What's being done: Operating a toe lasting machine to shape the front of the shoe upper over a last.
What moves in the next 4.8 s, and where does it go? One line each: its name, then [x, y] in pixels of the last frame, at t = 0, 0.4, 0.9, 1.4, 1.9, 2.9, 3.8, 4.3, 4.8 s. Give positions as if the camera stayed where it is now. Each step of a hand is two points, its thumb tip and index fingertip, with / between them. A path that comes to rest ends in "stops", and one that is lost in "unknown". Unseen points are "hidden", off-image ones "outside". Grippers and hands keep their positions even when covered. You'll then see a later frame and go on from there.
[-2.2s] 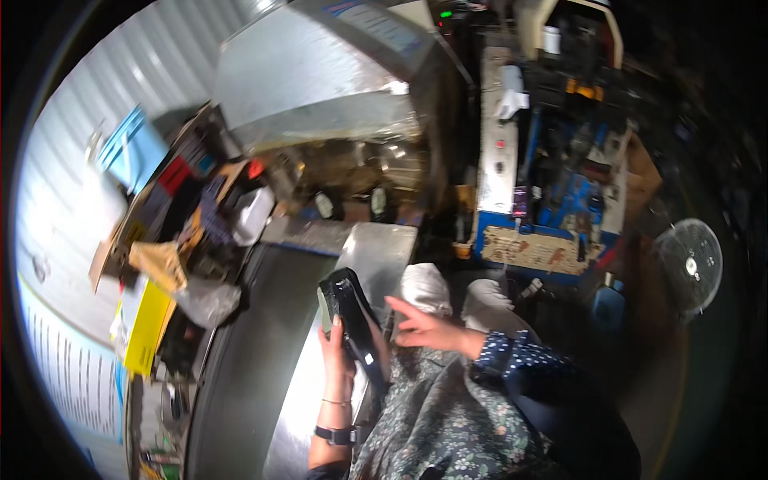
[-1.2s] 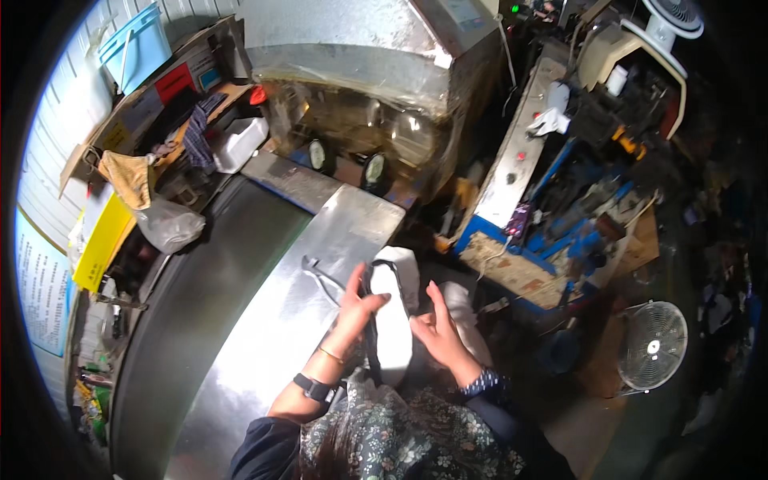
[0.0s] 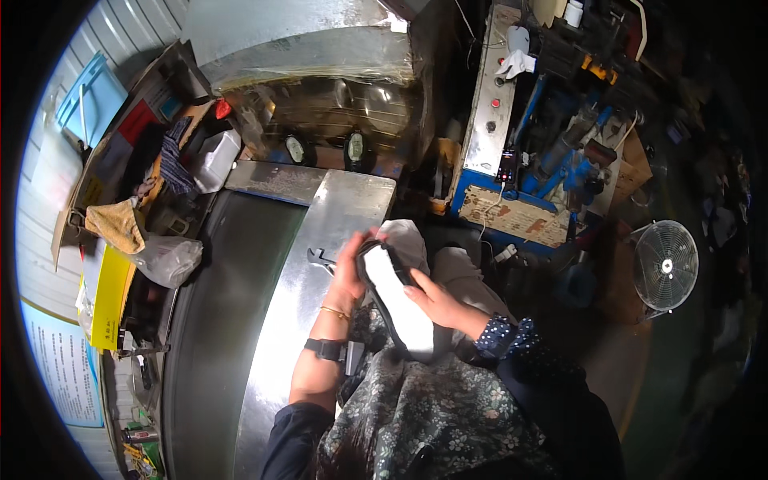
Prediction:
black shoe on a last with white insole: [396, 300] [418, 318] [411, 305] [392, 302] [380, 286] [615, 128] [605, 113] [598, 93] [602, 85]
left hand: [357, 236]/[379, 238] [386, 245]/[399, 245] [377, 250]/[394, 248] [382, 270]/[368, 272] [343, 273]/[371, 264] [406, 313]/[409, 305] [404, 306]/[406, 299] unknown
right hand: [408, 286]/[414, 268] [391, 288]/[391, 261] [420, 287]/[418, 274] [390, 277]/[401, 263] [381, 256]/[375, 245] [608, 124]/[614, 106] [585, 135]/[598, 111] [582, 112]/[590, 91] [587, 100]/[594, 81]

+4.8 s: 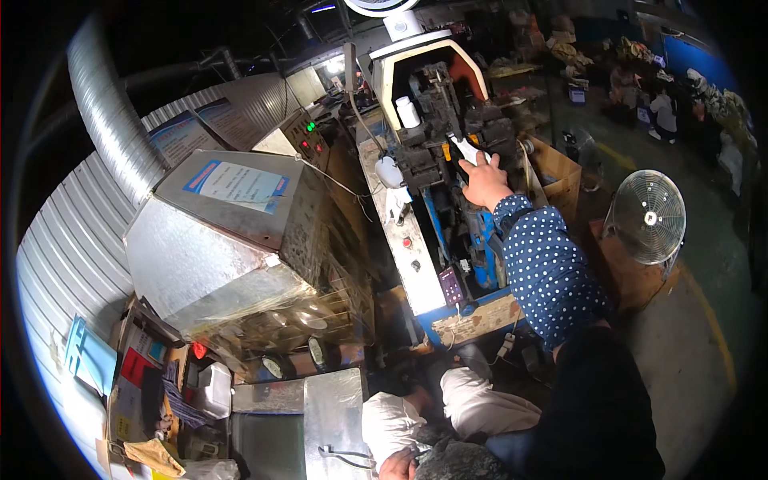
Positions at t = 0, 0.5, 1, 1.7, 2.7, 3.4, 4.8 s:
black shoe on a last with white insole: [472, 160] [471, 158] [473, 153] [469, 152] [490, 181] [415, 454] [441, 388]
right hand: [468, 187]/[463, 161] [468, 189]/[464, 162] [470, 174]/[463, 154] [467, 175]/[461, 150] [497, 218]/[492, 184] [406, 417]/[398, 399] [483, 374]/[477, 348]

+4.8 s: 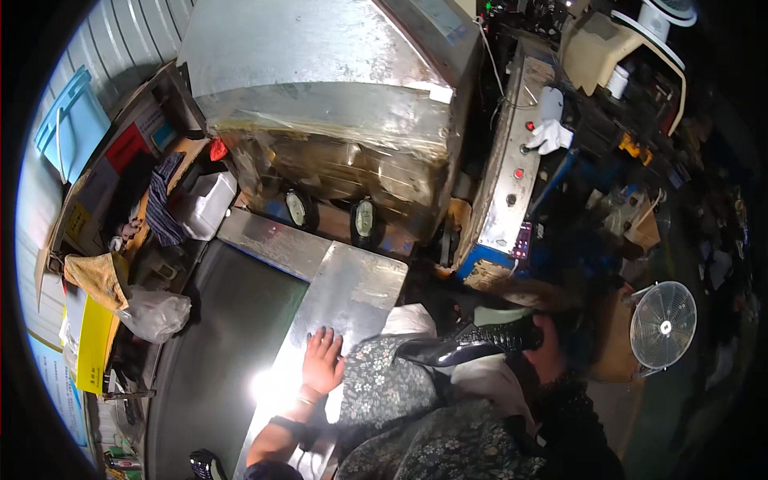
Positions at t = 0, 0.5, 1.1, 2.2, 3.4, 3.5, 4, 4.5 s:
black shoe on a last with white insole: [480, 340] [387, 228] [345, 211] stops
black shoe on a last with white insole: [206, 466] hidden hidden [210, 445] [421, 424] [426, 421] [429, 419] [425, 410]
left hand: [345, 359]/[339, 339] [346, 366]/[338, 347] [342, 362]/[336, 340] [228, 472]/[214, 476] [402, 400]/[425, 395] [414, 396]/[435, 398] [414, 384]/[435, 382] [414, 399]/[407, 377]
right hand: [516, 348]/[530, 322] [382, 255]/[404, 219] [350, 331]/[344, 319] [384, 415]/[378, 411] [438, 437]/[426, 423] [440, 440]/[426, 430] [441, 438]/[432, 416] [425, 408]/[421, 386]

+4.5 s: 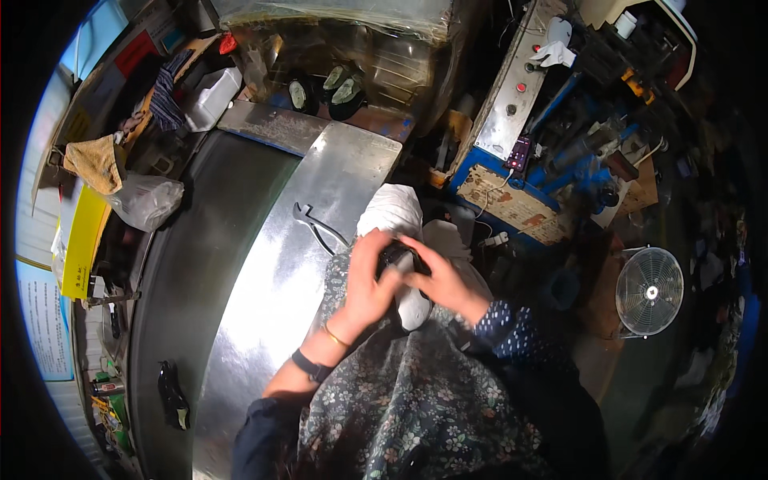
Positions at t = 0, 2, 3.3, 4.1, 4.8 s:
black shoe on a last with white insole: [406, 286] [375, 283] [645, 126] [631, 111] [637, 97]
left hand: [395, 263]/[389, 238] [354, 277]/[343, 267] [390, 281]/[395, 268] [388, 276]/[390, 261] [380, 276]/[384, 264]
right hand: [405, 280]/[403, 253] [379, 277]/[393, 250] [630, 137]/[639, 127] [616, 122]/[632, 113] [624, 104]/[638, 96]

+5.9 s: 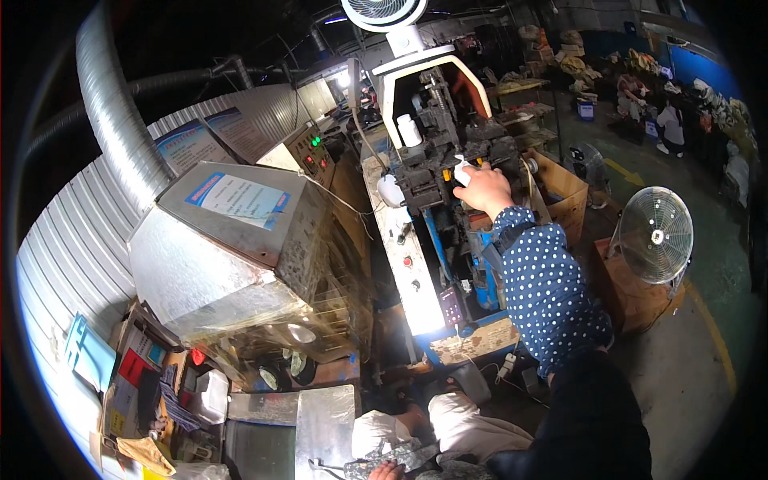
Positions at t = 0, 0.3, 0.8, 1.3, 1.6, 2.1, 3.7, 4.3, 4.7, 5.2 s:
black shoe on a last with white insole: [466, 176] [467, 176] [470, 176] [482, 193] [485, 207] [382, 442] [398, 477] [398, 475] [400, 476] [461, 474]
left hand: [399, 477]/[398, 468] [401, 477]/[399, 468] outside/[401, 470] [404, 478]/[401, 468] [403, 476]/[398, 467] [357, 437]/[326, 414] unknown
right hand: [459, 192]/[467, 172] [461, 190]/[468, 168] [462, 189]/[471, 167] [478, 223]/[484, 187] [490, 252]/[492, 216] outside/[399, 446] [356, 451]/[357, 438] [358, 447]/[360, 435] [360, 446]/[362, 434] [459, 465]/[450, 457]

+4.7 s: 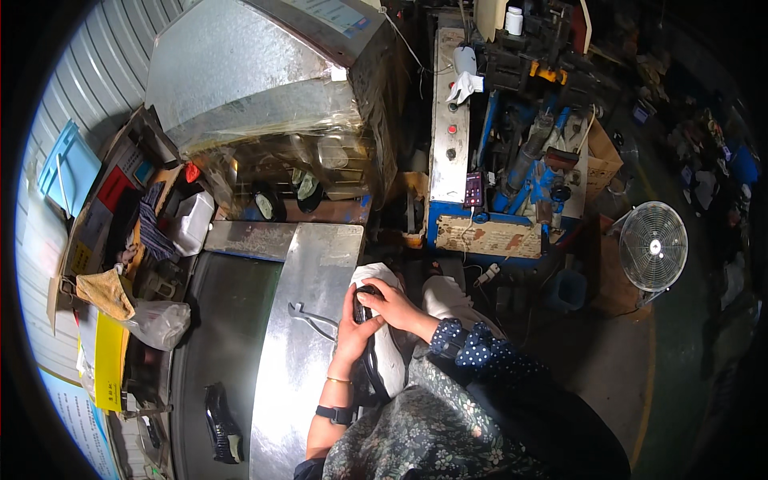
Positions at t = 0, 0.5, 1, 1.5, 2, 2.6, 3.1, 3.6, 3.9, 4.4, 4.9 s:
black shoe on a last with white insole: [382, 343] [454, 354] [392, 265] [332, 182] stops
right hand: [360, 295]/[362, 283] [461, 342]/[447, 332] [428, 264]/[422, 253] [333, 342]/[326, 338] [352, 353]/[350, 348] [351, 353]/[350, 348] [351, 353]/[350, 349] [352, 353]/[350, 349] [352, 354]/[352, 349] [352, 352]/[353, 348] [359, 348]/[356, 344]

